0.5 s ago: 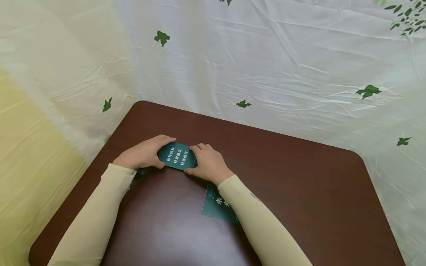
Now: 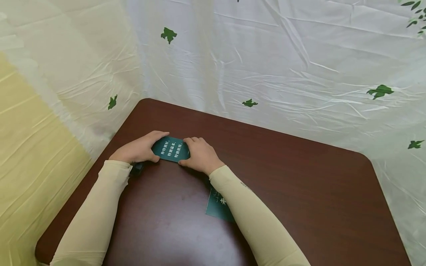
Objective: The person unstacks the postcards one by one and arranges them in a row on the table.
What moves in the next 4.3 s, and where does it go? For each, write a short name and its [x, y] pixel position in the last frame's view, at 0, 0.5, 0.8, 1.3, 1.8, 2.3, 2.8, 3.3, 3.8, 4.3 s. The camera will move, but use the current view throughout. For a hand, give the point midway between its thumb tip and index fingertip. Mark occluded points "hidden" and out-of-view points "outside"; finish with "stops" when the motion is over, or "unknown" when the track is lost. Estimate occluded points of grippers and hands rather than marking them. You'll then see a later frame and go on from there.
teal postcard with four large characters: [220, 205] [220, 205] [220, 205] [220, 205] [220, 205] [232, 205] [230, 204] [230, 202] [222, 182] [213, 161]
left hand: [173, 145] [172, 145] [171, 145] [172, 142] [222, 182] [231, 200] [229, 198] [228, 195] [221, 177] [212, 157]
right hand: [189, 150] [189, 150] [188, 150] [193, 150] [233, 183] [245, 207] [244, 206] [243, 202] [235, 184] [227, 162]

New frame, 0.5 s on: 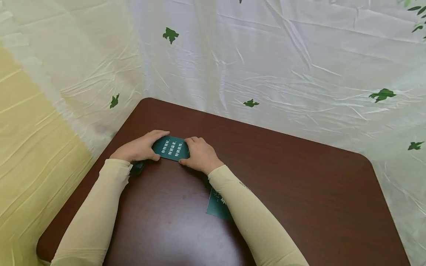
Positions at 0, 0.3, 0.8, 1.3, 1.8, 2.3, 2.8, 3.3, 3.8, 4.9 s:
teal postcard with four large characters: [220, 204] [220, 204] [220, 204] [220, 204] [232, 205] [231, 204] [231, 202] [224, 182] [216, 161] [211, 159]
left hand: [173, 144] [172, 144] [174, 142] [223, 181] [231, 199] [230, 198] [228, 195] [221, 177] [213, 157] [209, 154]
right hand: [190, 150] [190, 150] [194, 149] [234, 183] [245, 206] [244, 205] [243, 202] [236, 184] [228, 162] [223, 160]

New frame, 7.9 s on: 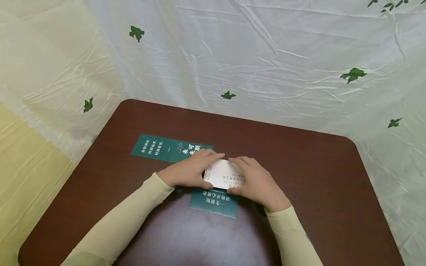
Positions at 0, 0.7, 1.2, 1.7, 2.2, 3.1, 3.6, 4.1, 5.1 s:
white postcard with red pattern: [224, 174] [229, 160] [230, 160] [229, 160] [229, 160] [228, 162] [235, 164] stops
left hand: [226, 170] [231, 157] [231, 157] [230, 158] [230, 158] [229, 159] [225, 162] [211, 191] [212, 193]
right hand: [235, 173] [241, 162] stops

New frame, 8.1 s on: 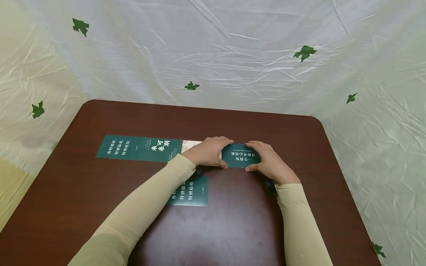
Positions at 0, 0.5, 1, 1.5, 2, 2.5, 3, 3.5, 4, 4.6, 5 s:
teal postcard with two lines of text: [241, 156] [241, 156] [227, 148] stops
teal postcard with three lines of text: [188, 191] [188, 191] [188, 191] [188, 191] [184, 189] [183, 189] [184, 190] [185, 188] [184, 187] [200, 177] [235, 163]
left hand: [238, 153] [237, 153] [231, 151] [190, 174] [186, 185] [185, 187] [186, 188] [184, 189] [186, 186] [199, 176] [234, 162]
right hand: [252, 155] [252, 155] [250, 149] [210, 171] [198, 189] [198, 189] [198, 189] [198, 188] [198, 187] [213, 176] [249, 163]

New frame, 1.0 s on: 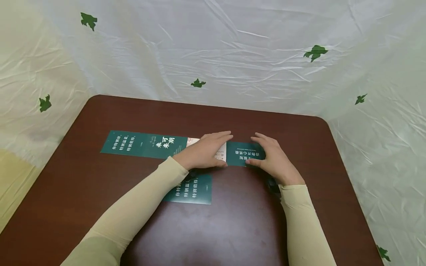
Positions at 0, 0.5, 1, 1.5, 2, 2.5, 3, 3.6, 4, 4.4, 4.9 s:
teal postcard with three lines of text: [190, 188] [190, 188] [188, 187] [187, 187] [189, 188] [189, 186] [189, 185] [204, 176] [240, 163] [271, 157] [289, 157]
left hand: [236, 150] [194, 172] [190, 183] [189, 185] [189, 186] [188, 187] [190, 184] [203, 174] [238, 162] [269, 156] [286, 155]
right hand: [255, 149] [214, 169] [202, 187] [202, 187] [202, 187] [202, 186] [202, 185] [218, 175] [253, 163] [282, 157] [298, 157]

